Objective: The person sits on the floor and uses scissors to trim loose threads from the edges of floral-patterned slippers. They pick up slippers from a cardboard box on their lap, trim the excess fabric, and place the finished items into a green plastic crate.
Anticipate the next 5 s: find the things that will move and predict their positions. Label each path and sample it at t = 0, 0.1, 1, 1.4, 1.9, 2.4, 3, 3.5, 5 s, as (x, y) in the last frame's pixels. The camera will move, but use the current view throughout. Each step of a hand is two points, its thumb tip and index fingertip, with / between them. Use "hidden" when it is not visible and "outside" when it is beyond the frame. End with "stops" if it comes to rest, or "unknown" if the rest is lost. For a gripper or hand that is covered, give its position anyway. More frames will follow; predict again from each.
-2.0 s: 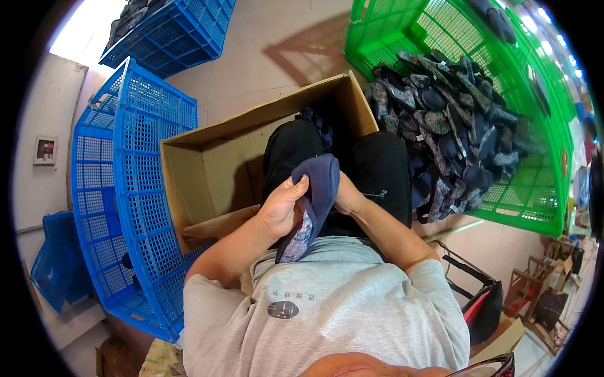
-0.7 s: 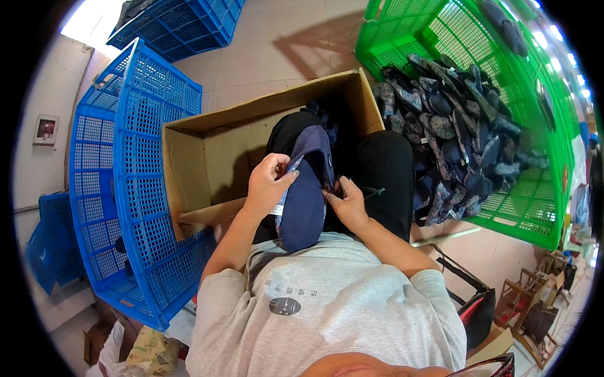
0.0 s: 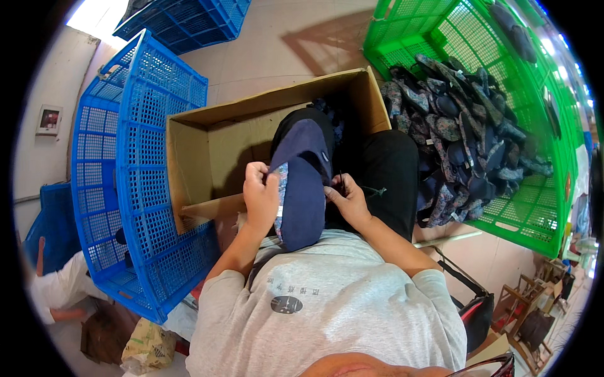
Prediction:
navy slipper with floral lining: (300, 187) (293, 182) (367, 140) (365, 152) (351, 173) (333, 166) (328, 163) stops
small black thread scissors: (341, 184) (341, 182) (415, 169) (400, 158) (362, 160) (328, 162) (332, 144) (339, 133) hidden
left hand: (273, 175)/(269, 169) (266, 166)/(262, 159) (357, 131)/(365, 129) (349, 141)/(357, 139) (337, 150)/(346, 152) (314, 156)/(309, 157) (307, 155)/(298, 148) (315, 175)/(307, 160) (310, 178)/(306, 172)
right hand: (327, 190)/(331, 186) (331, 189)/(333, 178) (389, 163)/(399, 148) (379, 162)/(385, 149) (352, 174)/(361, 160) (316, 173)/(324, 169) (313, 155)/(319, 152) (318, 142)/(320, 142) (317, 152)/(322, 144)

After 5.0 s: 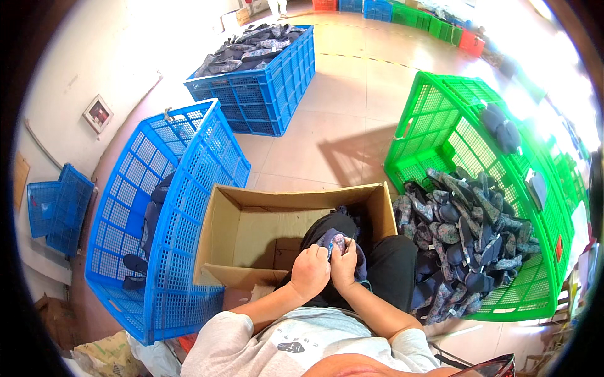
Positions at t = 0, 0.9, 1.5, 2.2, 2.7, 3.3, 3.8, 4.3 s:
navy slipper with floral lining: (340, 253) (322, 270) (326, 270) (326, 249) (327, 261) stops
small black thread scissors: hidden (344, 252) (345, 249) (338, 245) (343, 249) (358, 254) (350, 257) (357, 257)
left hand: (326, 263)/(325, 257) (308, 257)/(313, 249) (321, 269)/(325, 255) (327, 232)/(324, 223) (325, 236)/(322, 224) (304, 235)/(305, 223) (322, 231)/(332, 209) (315, 232)/(327, 205)
right hand: (335, 245)/(340, 240) (333, 257)/(341, 249) (335, 255)/(343, 251) (330, 252)/(336, 248) (337, 255)/(343, 253) (343, 260)/(346, 253) (335, 266)/(337, 256) (347, 261)/(347, 251)

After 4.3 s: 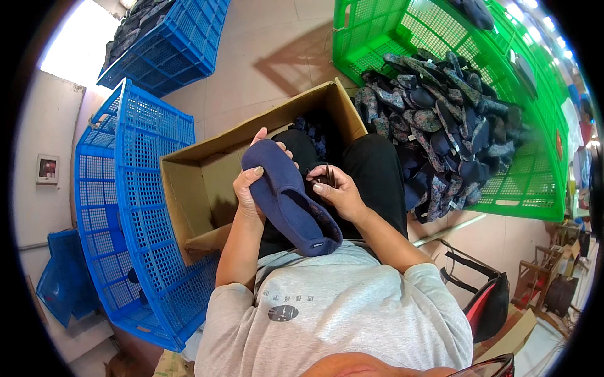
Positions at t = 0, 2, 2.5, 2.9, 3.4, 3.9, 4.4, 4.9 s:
navy slipper with floral lining: (289, 198) (147, 171) hidden hidden hidden hidden hidden hidden
navy slipper with floral lining: hidden hidden hidden (382, 155) (386, 156) (484, 149) (505, 134) (499, 139)
small black thread scissors: (326, 178) (377, 165) (433, 179) (397, 197) (392, 188) (406, 189) (424, 191) (451, 194)
left hand: (259, 170)/(266, 130) (138, 212)/(137, 204) (246, 375)/(339, 314) (365, 360)/(496, 256) (421, 196)/(439, 153) (487, 167)/(503, 172) (515, 174)/(527, 178) (494, 135)/(514, 135)
right hand: (315, 187)/(311, 174) (379, 157)/(372, 150) (429, 177)/(429, 169) (395, 188)/(395, 190) (394, 171)/(393, 178) (454, 189)/(447, 183) (472, 182)/(462, 171) (466, 183)/(455, 177)

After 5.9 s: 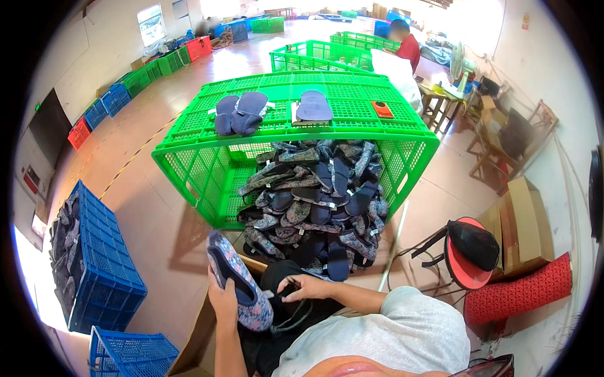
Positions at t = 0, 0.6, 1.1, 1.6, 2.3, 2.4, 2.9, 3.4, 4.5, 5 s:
navy slipper with floral lining: (238, 281) (254, 324) (258, 329) (262, 333) (263, 330) (262, 330) (263, 329) (262, 329) (264, 348) (262, 351)
small black thread scissors: (292, 284) (324, 239) (297, 257) (290, 275) (288, 277) (288, 277) (289, 277) (289, 275) (276, 305) (275, 301)
left hand: (231, 280)/(215, 263) (250, 319)/(236, 301) (255, 324)/(243, 306) (255, 325)/(248, 310) (256, 322)/(248, 307) (256, 322)/(248, 307) (256, 322)/(247, 308) (254, 323)/(244, 310) (261, 346)/(245, 334) (262, 334)/(250, 320)
right hand: (286, 298)/(280, 289) (315, 247)/(311, 241) (289, 266)/(285, 262) (286, 278)/(283, 274) (286, 281)/(282, 275) (286, 280)/(282, 274) (286, 280)/(283, 274) (285, 276)/(283, 273) (270, 315)/(271, 314) (269, 311)/(268, 311)

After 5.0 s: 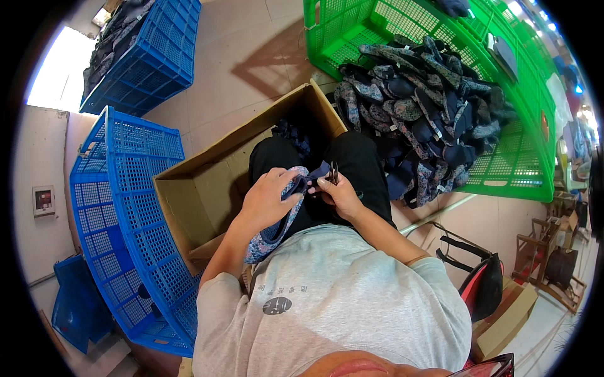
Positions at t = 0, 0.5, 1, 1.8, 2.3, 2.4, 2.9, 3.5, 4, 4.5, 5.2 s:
small black thread scissors: (333, 173) (336, 170) (360, 162) (319, 186) (315, 180) (315, 180) (315, 179) (315, 176) (320, 180) (312, 187) (312, 183)
left hand: (296, 199)/(295, 174) (310, 186)/(309, 178) (312, 179)/(311, 175) (314, 166)/(312, 169) (315, 166)/(315, 169) (315, 166)/(314, 169) (314, 166)/(313, 168) (313, 159)/(312, 163) (291, 145)/(290, 140) (293, 186)/(300, 172) (295, 184)/(295, 176)
right hand: (320, 178)/(318, 177) (321, 174)/(323, 174) (349, 161)/(342, 163) (322, 185)/(318, 187) (316, 181)/(314, 183) (316, 181)/(314, 184) (315, 180)/(313, 182) (317, 177)/(315, 180) (322, 179)/(318, 182) (313, 188)/(310, 184) (308, 189)/(308, 182)

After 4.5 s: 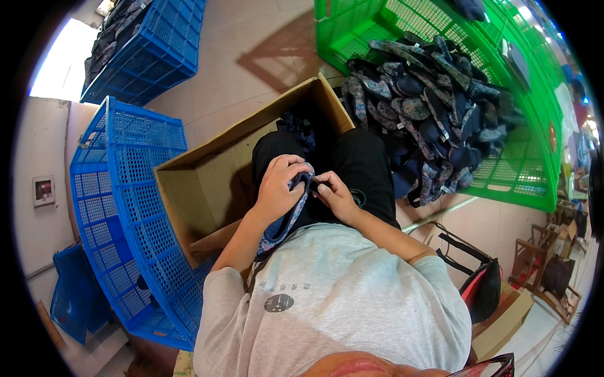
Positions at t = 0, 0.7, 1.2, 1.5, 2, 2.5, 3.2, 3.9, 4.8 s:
navy slipper with floral lining: (286, 213) (286, 209) (285, 209) (281, 214) (289, 210) (292, 217) (290, 224) (296, 209) (300, 212)
small black thread scissors: (318, 185) (318, 181) (322, 181) (317, 171) (312, 160) (324, 170) (330, 183) (325, 169) (316, 180)
left hand: (299, 184)/(306, 170) (301, 182)/(301, 173) (300, 178)/(297, 167) (299, 170)/(297, 162) (296, 165)/(295, 160) (300, 178)/(299, 173) (301, 200)/(297, 194) (293, 181)/(291, 175) (300, 180)/(297, 175)
right hand: (319, 186)/(316, 182) (313, 187)/(314, 180) (310, 187)/(314, 172) (300, 187)/(314, 165) (309, 170)/(312, 153) (318, 180)/(314, 171) (318, 197)/(315, 191) (330, 176)/(320, 161) (320, 186)/(319, 178)

